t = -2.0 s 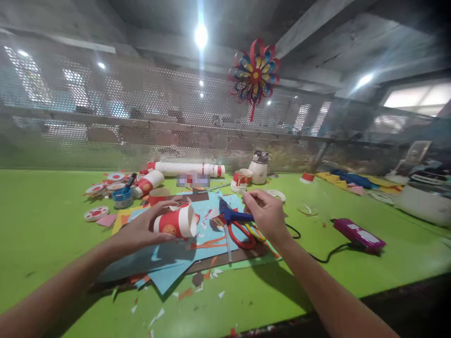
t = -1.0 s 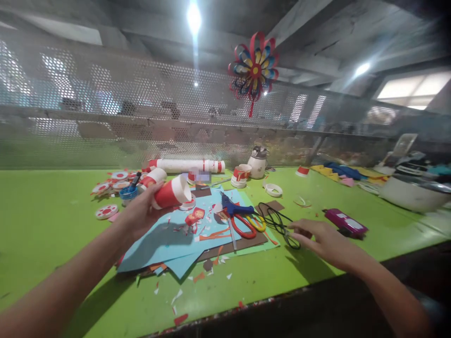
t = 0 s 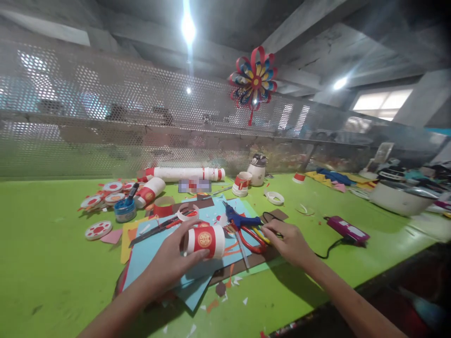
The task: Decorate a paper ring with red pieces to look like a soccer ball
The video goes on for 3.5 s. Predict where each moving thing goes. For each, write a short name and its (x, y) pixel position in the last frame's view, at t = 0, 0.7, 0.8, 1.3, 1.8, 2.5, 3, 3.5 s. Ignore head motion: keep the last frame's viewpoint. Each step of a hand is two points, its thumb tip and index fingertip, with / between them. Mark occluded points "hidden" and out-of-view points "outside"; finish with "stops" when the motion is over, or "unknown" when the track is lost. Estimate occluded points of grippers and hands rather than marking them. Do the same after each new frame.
red and white paper cup: (205, 241) (221, 260) (220, 259) (219, 255) (224, 254) (210, 249) (209, 249) (203, 246)
left hand: (208, 248)/(204, 222) (217, 276)/(218, 243) (218, 278)/(218, 244) (209, 245)/(216, 247) (208, 245)/(215, 251) (211, 252)/(205, 228) (214, 247)/(202, 231) (205, 231)/(194, 224)
right hand: (264, 228)/(262, 235) (237, 228)/(239, 236) (234, 219)/(236, 227) (233, 229)/(227, 224) (237, 231)/(234, 230) (233, 222)/(232, 228) (228, 220)/(225, 220) (235, 224)/(234, 230)

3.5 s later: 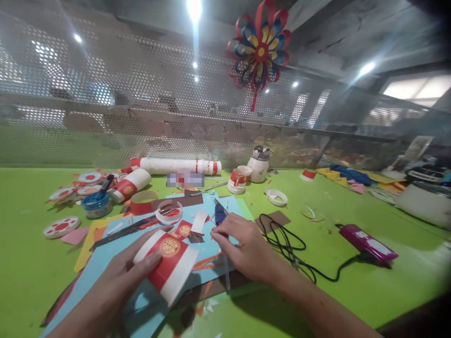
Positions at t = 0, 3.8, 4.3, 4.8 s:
red and white paper cup: (167, 261) hidden (159, 239) (151, 230)
scissors with red and yellow handles: (227, 228) (227, 228) (227, 228) (225, 237)
blue hot glue gun: (221, 215) (272, 194) (250, 213) (250, 213)
right hand: (214, 233)/(213, 241) (276, 194)/(276, 191) (273, 199)/(272, 193) (235, 240)/(235, 228)

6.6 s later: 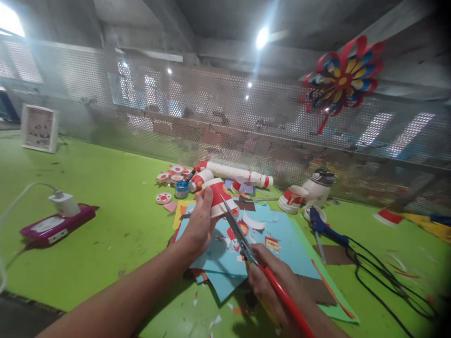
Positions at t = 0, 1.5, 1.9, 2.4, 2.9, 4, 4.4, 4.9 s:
red and white paper cup: (218, 197) (225, 204) (227, 206) (231, 205) (233, 220) (235, 201) (228, 196) (233, 201)
scissors with red and yellow handles: (253, 260) (254, 265) (251, 264) (256, 262) (276, 268) (260, 250) (265, 252) (266, 244)
left hand: (209, 186)/(216, 185) (218, 193)/(223, 191) (220, 194)/(224, 192) (223, 193)/(226, 185) (225, 220)/(233, 201) (229, 210)/(230, 191) (225, 202)/(221, 189) (228, 208)/(225, 187)
right hand: (249, 264)/(243, 266) (248, 268)/(239, 274) (244, 268)/(238, 272) (249, 266)/(242, 268) (269, 277)/(262, 279) (272, 267)/(257, 241) (273, 265)/(260, 241) (277, 257)/(265, 232)

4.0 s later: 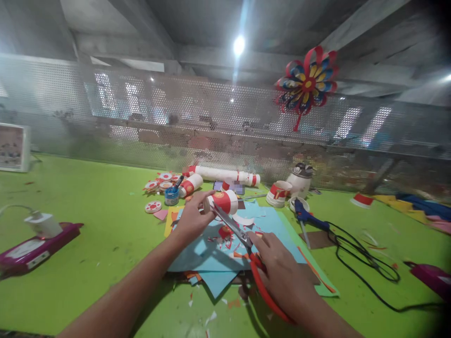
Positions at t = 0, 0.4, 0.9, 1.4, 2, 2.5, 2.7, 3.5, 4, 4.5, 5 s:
red and white paper cup: (223, 202) (215, 198) (220, 201) (224, 202) (222, 200) (226, 197) (226, 197) (230, 199) stops
scissors with red and yellow handles: (249, 245) (254, 246) (254, 238) (255, 238) (257, 245) (256, 248) stops
right hand: (262, 259)/(247, 237) (262, 257)/(250, 237) (265, 249)/(253, 227) (266, 249)/(254, 226) (263, 255)/(252, 234) (252, 255)/(241, 240) (254, 256)/(243, 245) (254, 253)/(243, 249) (257, 258)/(249, 260) (255, 261)/(246, 258) (254, 261)/(248, 259)

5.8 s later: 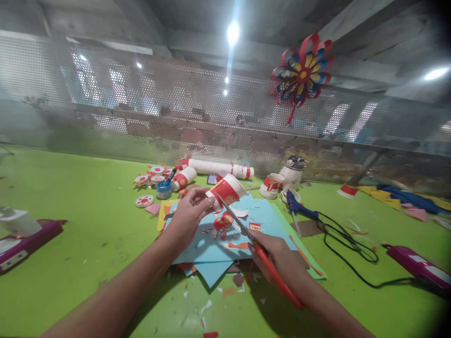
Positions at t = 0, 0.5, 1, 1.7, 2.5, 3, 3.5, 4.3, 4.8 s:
right hand: (253, 250)/(236, 239) (252, 252)/(234, 238) (252, 248)/(238, 244) (252, 250)/(240, 249) (252, 251)/(239, 245) (254, 254)/(244, 254) (255, 254)/(239, 247) stops

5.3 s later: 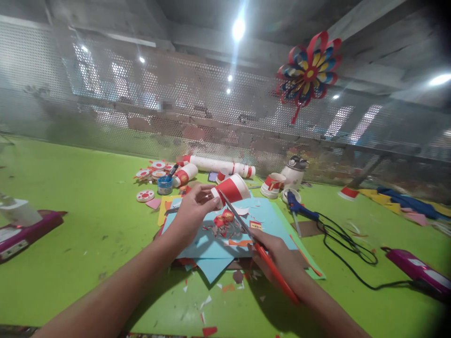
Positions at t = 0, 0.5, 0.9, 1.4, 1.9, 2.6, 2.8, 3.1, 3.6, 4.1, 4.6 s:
red and white paper cup: (230, 192) (229, 191) (231, 192) (230, 191) (232, 191) (230, 187) (231, 188) (228, 191) (227, 190) (226, 197) (217, 210)
scissors with red and yellow handles: (253, 239) (252, 239) (252, 241) (251, 241) (252, 242) (253, 239) (255, 240) (253, 242) (255, 241) (255, 240) (277, 220)
left hand: (224, 198)/(218, 189) (221, 195)/(219, 189) (224, 198)/(220, 190) (224, 198)/(218, 189) (226, 200)/(219, 188) (224, 199)/(219, 188) (226, 200)/(218, 188) (226, 199)/(221, 187) (227, 204)/(223, 189) (226, 202)/(223, 190) (213, 190)/(212, 188)
right hand: (250, 248)/(237, 241) (253, 250)/(240, 244) (248, 250)/(236, 236) (250, 252)/(236, 244) (251, 251)/(241, 247) (249, 248)/(235, 233) (251, 248)/(237, 229) (249, 250)/(239, 241) (255, 247)/(241, 234) (255, 247)/(244, 242) (267, 224)/(264, 212)

